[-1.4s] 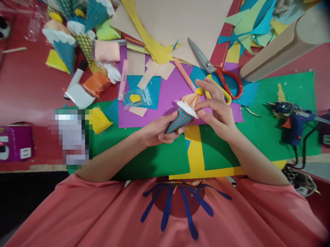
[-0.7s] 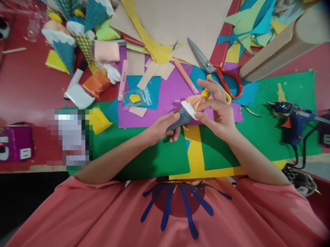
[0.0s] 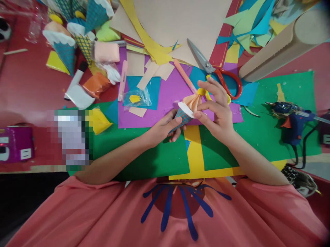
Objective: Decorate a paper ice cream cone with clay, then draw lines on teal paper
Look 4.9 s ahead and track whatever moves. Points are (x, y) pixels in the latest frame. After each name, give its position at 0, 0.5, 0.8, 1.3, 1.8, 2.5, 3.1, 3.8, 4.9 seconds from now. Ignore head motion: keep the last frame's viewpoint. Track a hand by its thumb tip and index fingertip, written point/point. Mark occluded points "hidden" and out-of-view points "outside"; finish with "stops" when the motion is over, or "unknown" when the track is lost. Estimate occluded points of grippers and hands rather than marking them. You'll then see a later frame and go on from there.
teal paper ice cream cone with peach swirl, white clay rim and yellow ball: (186, 110) (186, 111) (187, 112) (189, 112) (185, 102) (182, 104) (181, 105) (179, 110) (173, 107)
left hand: (185, 116)/(185, 117) (184, 113)/(186, 119) (186, 114)/(187, 121) (187, 111)/(186, 125) (181, 102)/(184, 119) (188, 120)/(192, 117) (187, 121)/(193, 119) (189, 127)/(193, 124) (175, 109)/(183, 103)
right hand: (192, 116)/(192, 113) (198, 111)/(191, 113) (193, 114)/(190, 114) (194, 112)/(192, 113) (192, 115)/(198, 88) (187, 118)/(189, 92) (192, 119)/(184, 102) (182, 125)/(179, 110) (188, 123)/(178, 103)

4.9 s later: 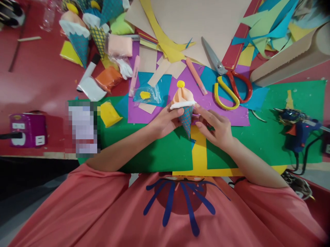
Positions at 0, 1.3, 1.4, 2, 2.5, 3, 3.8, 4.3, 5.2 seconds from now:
teal paper ice cream cone with peach swirl, white clay rim and yellow ball: (184, 107) (192, 122) (192, 122) (193, 122) (193, 123) (188, 113) (190, 115) stops
left hand: (187, 109)/(193, 103) (196, 134)/(200, 117) (195, 134)/(201, 116) (196, 135)/(203, 112) (198, 138)/(202, 114) (192, 130)/(194, 98) (190, 122)/(192, 104) (193, 128)/(192, 108) (191, 123)/(191, 109)
right hand: (196, 123)/(190, 104) (196, 127)/(192, 120) (196, 126)/(194, 123) (202, 122)/(197, 116) (198, 123)/(203, 94) (197, 126)/(196, 104) (193, 122)/(192, 120) (192, 123)/(194, 130) (189, 121)/(195, 131)

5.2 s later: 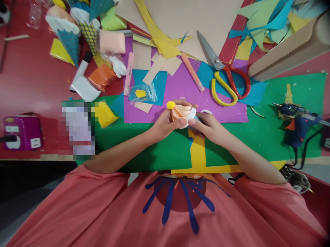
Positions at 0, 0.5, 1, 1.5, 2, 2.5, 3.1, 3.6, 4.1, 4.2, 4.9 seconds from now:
left hand: (188, 121)/(188, 106) (188, 120)/(188, 106) (187, 118)/(187, 104) (183, 111)/(187, 99) (188, 121)/(183, 103) (190, 122)/(188, 104) (190, 122)/(188, 104) (190, 120)/(187, 104) (186, 119)/(185, 102) (188, 118)/(183, 100) (187, 115)/(182, 101)
right hand: (185, 119)/(192, 128) (186, 119)/(192, 128) (186, 119)/(190, 127) (188, 118)/(190, 123) (192, 113)/(193, 120) (191, 113)/(192, 126) (190, 114)/(194, 126) (189, 114)/(194, 126) (187, 115)/(193, 127) (185, 118)/(192, 128) (184, 117)/(191, 127)

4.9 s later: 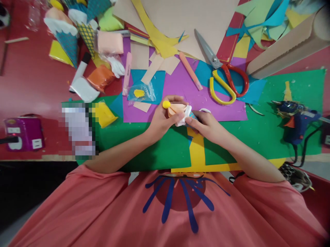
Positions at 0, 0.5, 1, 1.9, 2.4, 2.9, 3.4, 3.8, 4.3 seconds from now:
teal paper ice cream cone with peach swirl, white clay rim and yellow ball: (183, 113) (183, 112) (184, 109) (185, 113) (185, 113) (185, 113) (183, 111) (181, 107) (180, 107)
left hand: (185, 114)/(181, 100) (184, 111)/(178, 96) (181, 113)/(179, 98) (189, 118)/(181, 104) (189, 118)/(182, 105) (187, 117)/(180, 102) (184, 114)/(180, 102) (176, 95)/(182, 96) (175, 96)/(183, 98)
right hand: (182, 116)/(190, 126) (182, 117)/(189, 124) (187, 114)/(188, 119) (185, 113)/(185, 121) (184, 113)/(187, 122) (184, 114)/(186, 120) (186, 115)/(187, 119) (183, 123)/(183, 115) (185, 121)/(184, 114)

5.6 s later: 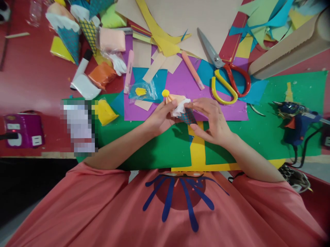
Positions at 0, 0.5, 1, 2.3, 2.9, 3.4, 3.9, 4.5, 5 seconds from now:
teal paper ice cream cone with peach swirl, white clay rim and yellow ball: (181, 108) (181, 108) (180, 106) (180, 105) (180, 105) (180, 105) (180, 105) (179, 105) (176, 101)
left hand: (180, 96)/(183, 101) (180, 95)/(183, 100) (179, 94)/(184, 100) (181, 96)/(184, 98) (183, 100)/(183, 100) (182, 96)/(185, 99) (181, 97)/(184, 99) (181, 93)/(184, 98) (174, 90)/(182, 94)
right hand: (191, 125)/(188, 105) (191, 126)/(190, 106) (190, 126)/(189, 107) (189, 126)/(190, 115) (188, 129)/(182, 118) (187, 128)/(183, 119) (187, 128)/(183, 119) (188, 129)/(182, 119) (192, 122)/(188, 115)

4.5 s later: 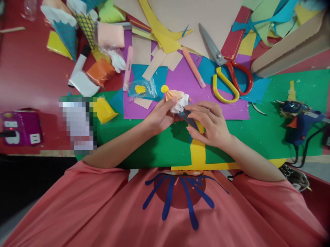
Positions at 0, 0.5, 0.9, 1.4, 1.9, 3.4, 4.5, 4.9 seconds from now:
left hand: (182, 91)/(184, 96) (175, 88)/(182, 92) (177, 91)/(181, 89) (183, 99)/(185, 97) (183, 97)/(184, 98) (180, 91)/(182, 91) (178, 90)/(188, 95) (182, 95)/(187, 99)
right hand: (188, 128)/(183, 118) (193, 121)/(189, 114) (190, 118)/(192, 106) (191, 123)/(185, 119) (188, 123)/(184, 119) (188, 124)/(185, 119) (186, 123)/(190, 115) (186, 124)/(184, 119)

